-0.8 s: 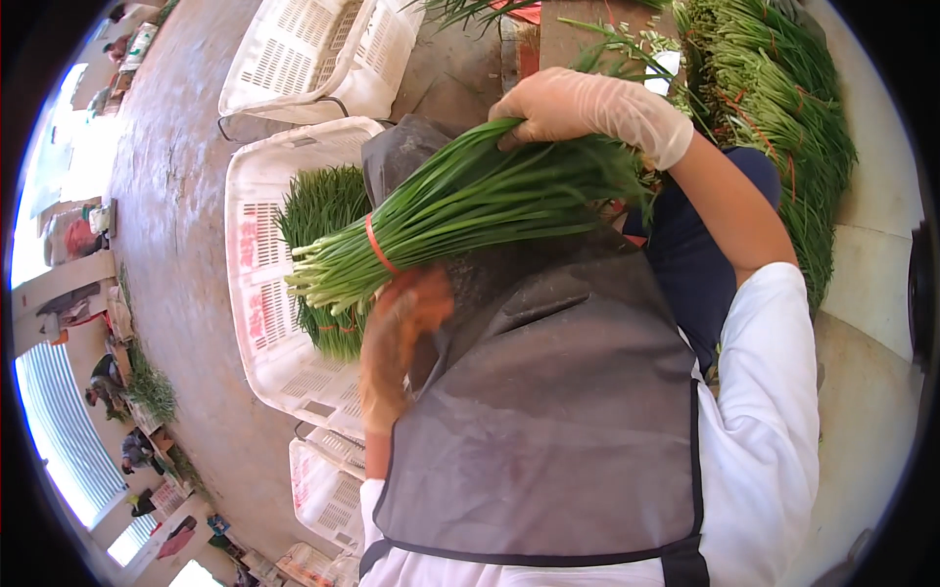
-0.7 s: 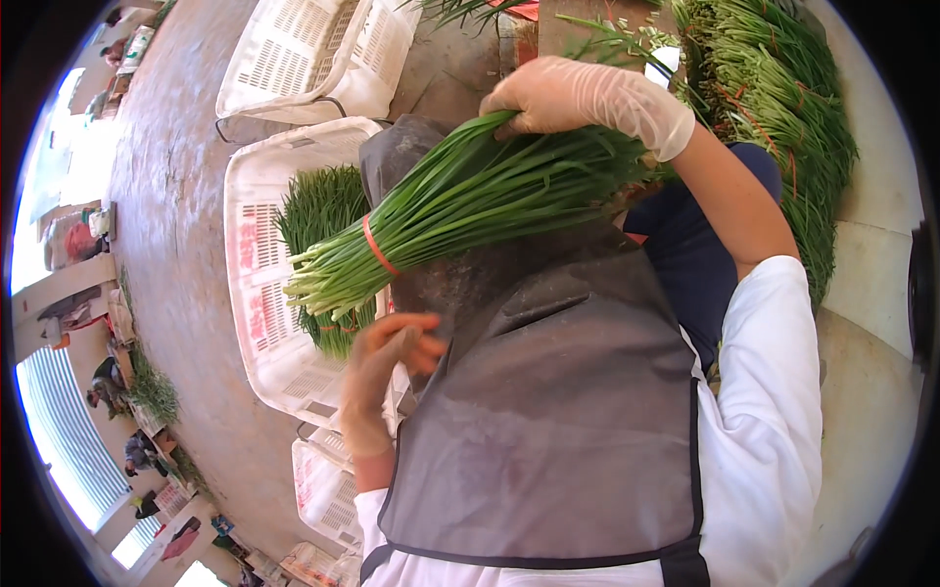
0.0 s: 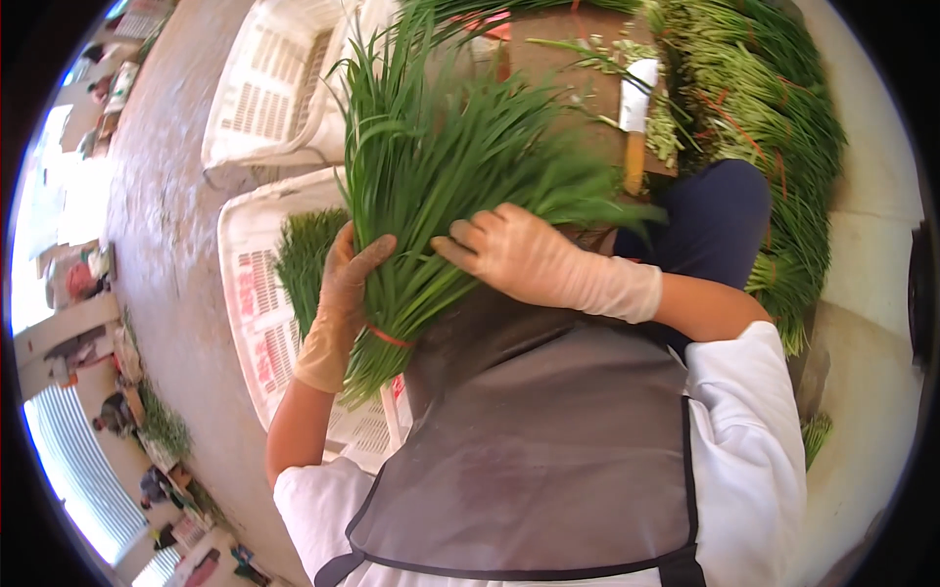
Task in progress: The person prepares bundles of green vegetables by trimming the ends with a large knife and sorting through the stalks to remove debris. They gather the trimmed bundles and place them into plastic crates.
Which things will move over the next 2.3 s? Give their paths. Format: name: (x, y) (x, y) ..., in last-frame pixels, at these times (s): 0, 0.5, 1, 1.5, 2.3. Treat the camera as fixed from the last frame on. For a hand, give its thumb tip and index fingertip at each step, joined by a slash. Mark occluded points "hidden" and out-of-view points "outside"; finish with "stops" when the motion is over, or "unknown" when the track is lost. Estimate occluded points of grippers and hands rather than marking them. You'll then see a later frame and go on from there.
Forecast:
bundle of green chives with red rubber band: (423, 220) (397, 248) (387, 254) (394, 246) (422, 229)
left hand: (391, 236)/(386, 217) (367, 245)/(366, 223) (362, 251)/(363, 228) (370, 256)/(364, 225) (421, 273)/(336, 198)
right hand: (477, 259)/(437, 238) (612, 156)/(605, 134) (412, 280)/(398, 262) (573, 62)/(588, 55) (514, 81)/(526, 26)

